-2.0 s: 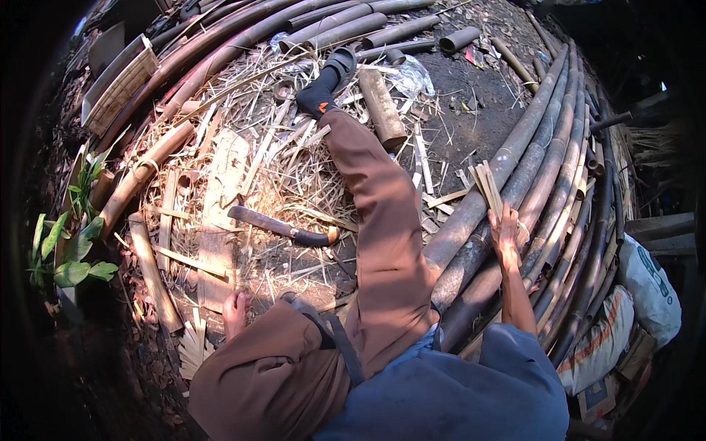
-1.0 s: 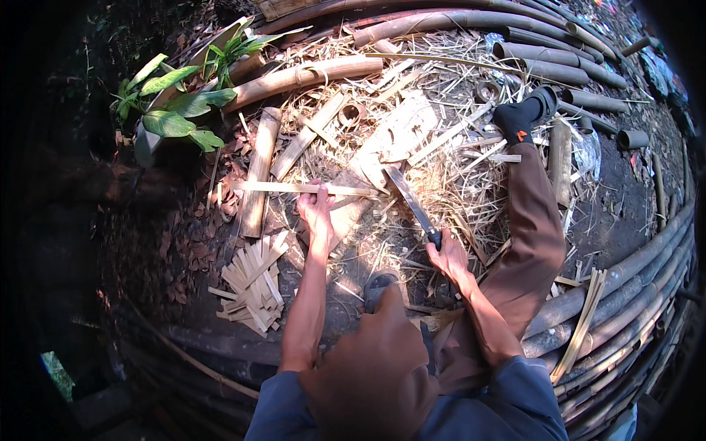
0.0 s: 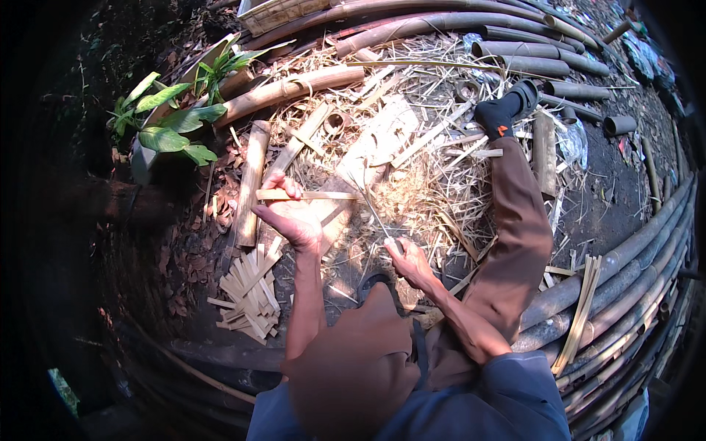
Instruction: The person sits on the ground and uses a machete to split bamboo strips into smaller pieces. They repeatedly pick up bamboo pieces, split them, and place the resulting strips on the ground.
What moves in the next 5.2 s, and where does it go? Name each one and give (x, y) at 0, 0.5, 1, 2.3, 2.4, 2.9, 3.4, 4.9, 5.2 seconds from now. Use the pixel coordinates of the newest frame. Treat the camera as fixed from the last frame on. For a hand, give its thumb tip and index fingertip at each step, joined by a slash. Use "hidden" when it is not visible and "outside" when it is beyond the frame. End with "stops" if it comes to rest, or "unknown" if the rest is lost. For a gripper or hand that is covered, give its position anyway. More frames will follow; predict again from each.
machete with black handle: (378, 218) (374, 180) (379, 187) (372, 164) (376, 180) (367, 202) (383, 217) (375, 196) (363, 199)
pale bamboo strip: (307, 195) (355, 193) (361, 195) (373, 194) (373, 201) (335, 215) (326, 230) (322, 220) (312, 221)
left hand: (247, 208)/(281, 177) (347, 186)/(366, 191) (361, 186)/(377, 196) (372, 186)/(390, 189) (365, 192)/(384, 194) (369, 249)/(336, 206) (413, 263)/(405, 251) (441, 254)/(422, 245) (434, 253)/(414, 241)
right hand: (388, 243)/(394, 253) (394, 203)/(377, 225) (400, 207)/(384, 234) (403, 223)/(393, 198) (397, 219)/(390, 191) (389, 248)/(395, 217) (405, 271)/(411, 272) (394, 228)/(401, 232) (378, 224)/(387, 226)

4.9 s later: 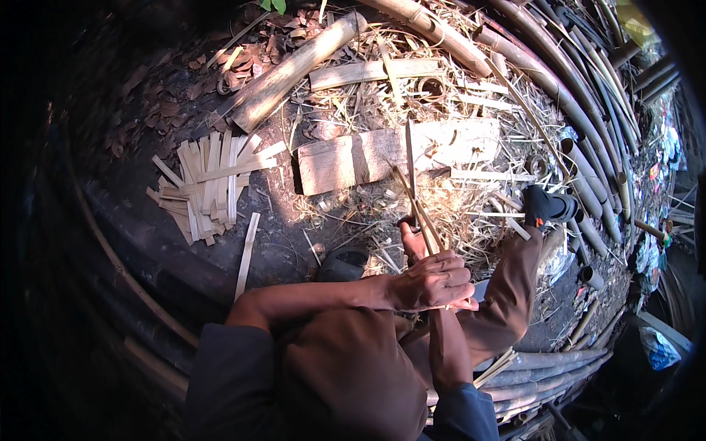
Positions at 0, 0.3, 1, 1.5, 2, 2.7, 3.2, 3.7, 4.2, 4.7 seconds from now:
machete with black handle: (413, 185) (397, 177) (388, 198) (391, 221) stops
pale bamboo strip: (428, 226) (416, 219) (408, 200) (369, 178) (398, 202) (414, 246) (399, 235) (394, 205) (350, 138) (402, 188)
left hand: (468, 306)/(464, 291) (467, 303)/(462, 285) (402, 183)/(383, 182) (278, 59)/(314, 84) (414, 113)/(422, 121) (462, 151)/(468, 139) (438, 127)/(445, 116) (384, 59)/(400, 55) (339, 38)/(357, 43) (408, 100)/(423, 108)
right hand: (405, 224)/(406, 231) (391, 208)/(395, 215) (383, 229)/(384, 225) (398, 234)/(429, 210) (395, 274)/(374, 266) (438, 247)/(426, 223) (512, 272)/(502, 262) (398, 300)/(389, 307) (433, 296)/(416, 303) (403, 266)/(394, 245)

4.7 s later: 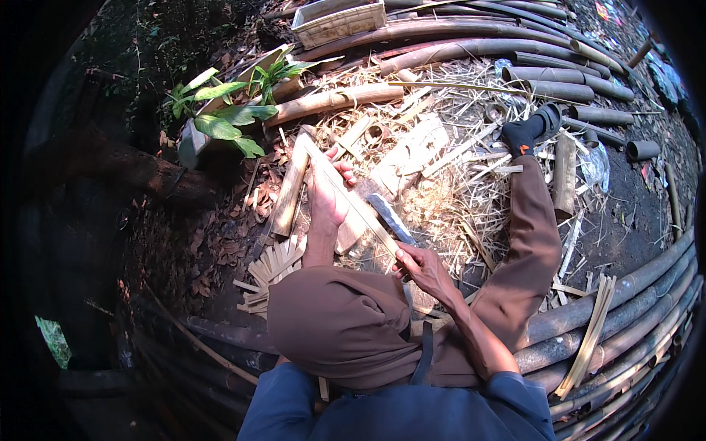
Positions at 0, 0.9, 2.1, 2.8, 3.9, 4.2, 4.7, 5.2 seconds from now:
machete with black handle: (397, 228) (397, 228) (397, 228) (397, 228) (397, 228) (397, 233) (397, 237) (420, 222)
pale bamboo strip: (355, 201) (367, 225) (367, 238) (398, 203) (567, 249) hidden hidden hidden
bamboo strip with dark skin on one side: (460, 149) (460, 149) (460, 149) (460, 149) (460, 149) (460, 149) (455, 149) (349, 143)
left hand: (314, 155)/(334, 152) (312, 166)/(337, 170) (294, 155)/(304, 166) (311, 186)/(324, 189) (400, 231)/(401, 233) (346, 201)/(344, 194) (426, 179)/(426, 169) (283, 128)/(288, 125)
right hand: (399, 253)/(392, 244) (416, 274)/(411, 262) (424, 283)/(422, 296) (400, 292)/(402, 280) (565, 263)/(567, 253) (420, 263)/(426, 242) (420, 278)/(420, 247) (425, 243)/(431, 246)

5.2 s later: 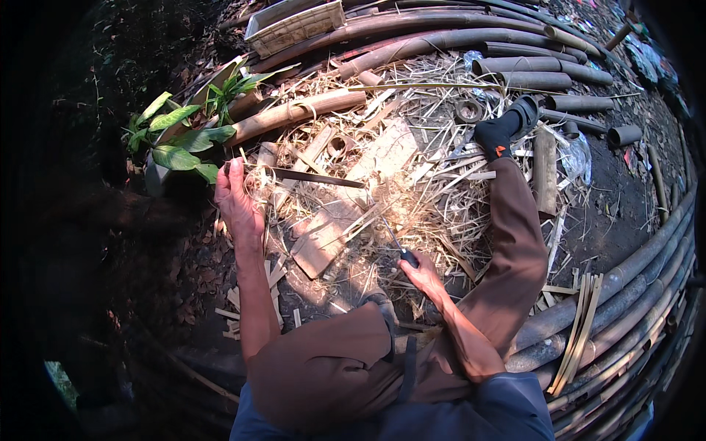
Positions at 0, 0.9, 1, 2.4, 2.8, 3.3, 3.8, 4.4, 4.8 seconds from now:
machete with black handle: (394, 238) (417, 259) (389, 261) (362, 244) (352, 230) (350, 239) (389, 233) (382, 243) (315, 239)
bamboo strip with dark skin on one side: (303, 176) (286, 216) (290, 223) (287, 220) (313, 242) (320, 269) (303, 235) (300, 215) (305, 219)
left hand: (233, 163)/(239, 158) (227, 209)/(235, 205) (234, 209)/(246, 208) (251, 210)/(257, 208) (317, 242)/(317, 245) (321, 273)/(332, 272) (300, 244)/(318, 227) (243, 200)/(253, 194) (241, 217)/(257, 221)
right hand: (400, 260)/(407, 260) (423, 283)/(419, 288) (403, 291)/(405, 293) (370, 260)/(380, 264) (382, 258)/(386, 242) (392, 249)/(402, 243) (399, 259)/(407, 263) (384, 266)/(393, 261) (337, 266)/(347, 266)

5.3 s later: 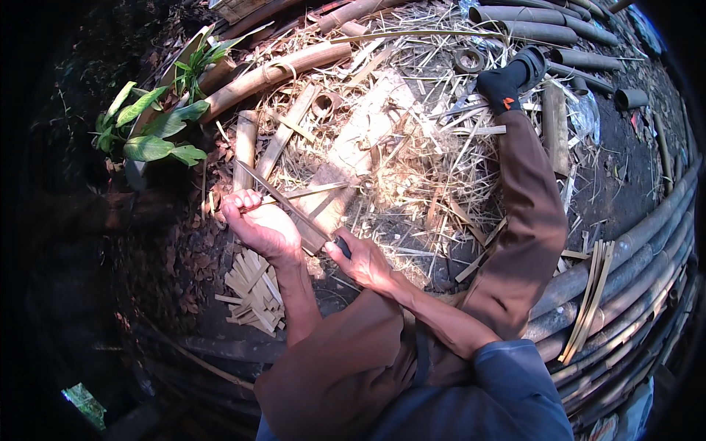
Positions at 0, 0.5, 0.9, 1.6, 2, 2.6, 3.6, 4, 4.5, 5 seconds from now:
machete with black handle: (303, 218) (355, 201) (324, 225) (351, 198) (417, 171) (346, 191) (344, 200) (324, 201) (287, 216) (316, 203)
bamboo strip with dark skin on one side: (292, 195) (274, 178) (318, 241) (322, 240) (266, 199) (290, 193) (344, 202) (336, 210) (312, 226) (294, 217)
left hand: (226, 202)/(241, 207) (287, 175)/(280, 166) (325, 232)/(323, 236) (325, 272)/(326, 243) (282, 202)/(279, 193) (263, 196)/(298, 186) (332, 197)/(356, 202) (314, 206)/(348, 207) (273, 237)/(300, 240) (234, 242)/(259, 244)
right hand: (333, 245)/(342, 242) (372, 228)/(382, 223) (370, 234)/(379, 217) (400, 210)/(410, 200) (426, 212)/(437, 222) (359, 234)/(355, 193) (364, 234)/(347, 213) (353, 257)/(342, 220) (324, 253)/(328, 234) (329, 232)/(337, 242)

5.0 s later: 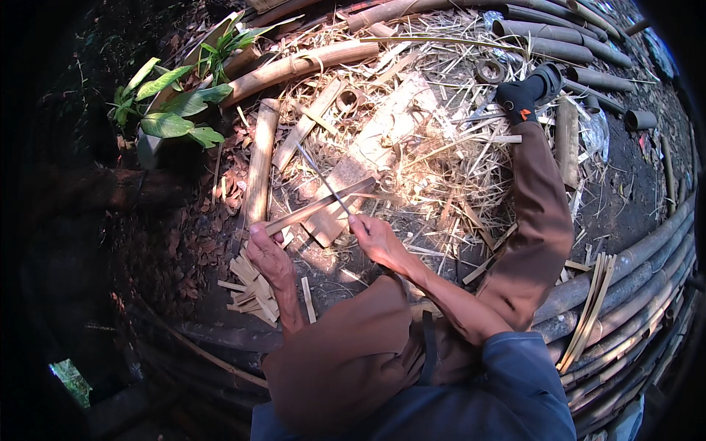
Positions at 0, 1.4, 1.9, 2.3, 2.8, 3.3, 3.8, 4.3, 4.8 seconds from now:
machete with black handle: (335, 195) (342, 215) (375, 207) (391, 196) (397, 174) (395, 179) (398, 183) (391, 160) (382, 145)
bamboo strip with dark skin on one side: (314, 206) (316, 200) (318, 196) (309, 188) (366, 180) (388, 184) (392, 182) (393, 181) (390, 176)
left hand: (253, 225)/(276, 230) (242, 217)/(266, 223) (247, 211)/(272, 219) (238, 197)/(271, 172) (346, 172)/(376, 177) (368, 175)/(401, 171) (372, 175)/(402, 178) (370, 173)/(394, 182) (364, 174)/(391, 179)
right hand: (347, 224)/(353, 235) (373, 232)/(380, 237) (390, 228)/(397, 232) (405, 219)/(405, 212) (415, 206)/(395, 189) (415, 207)/(399, 221) (416, 212)/(394, 201) (412, 224)/(406, 191) (408, 226)/(399, 189)

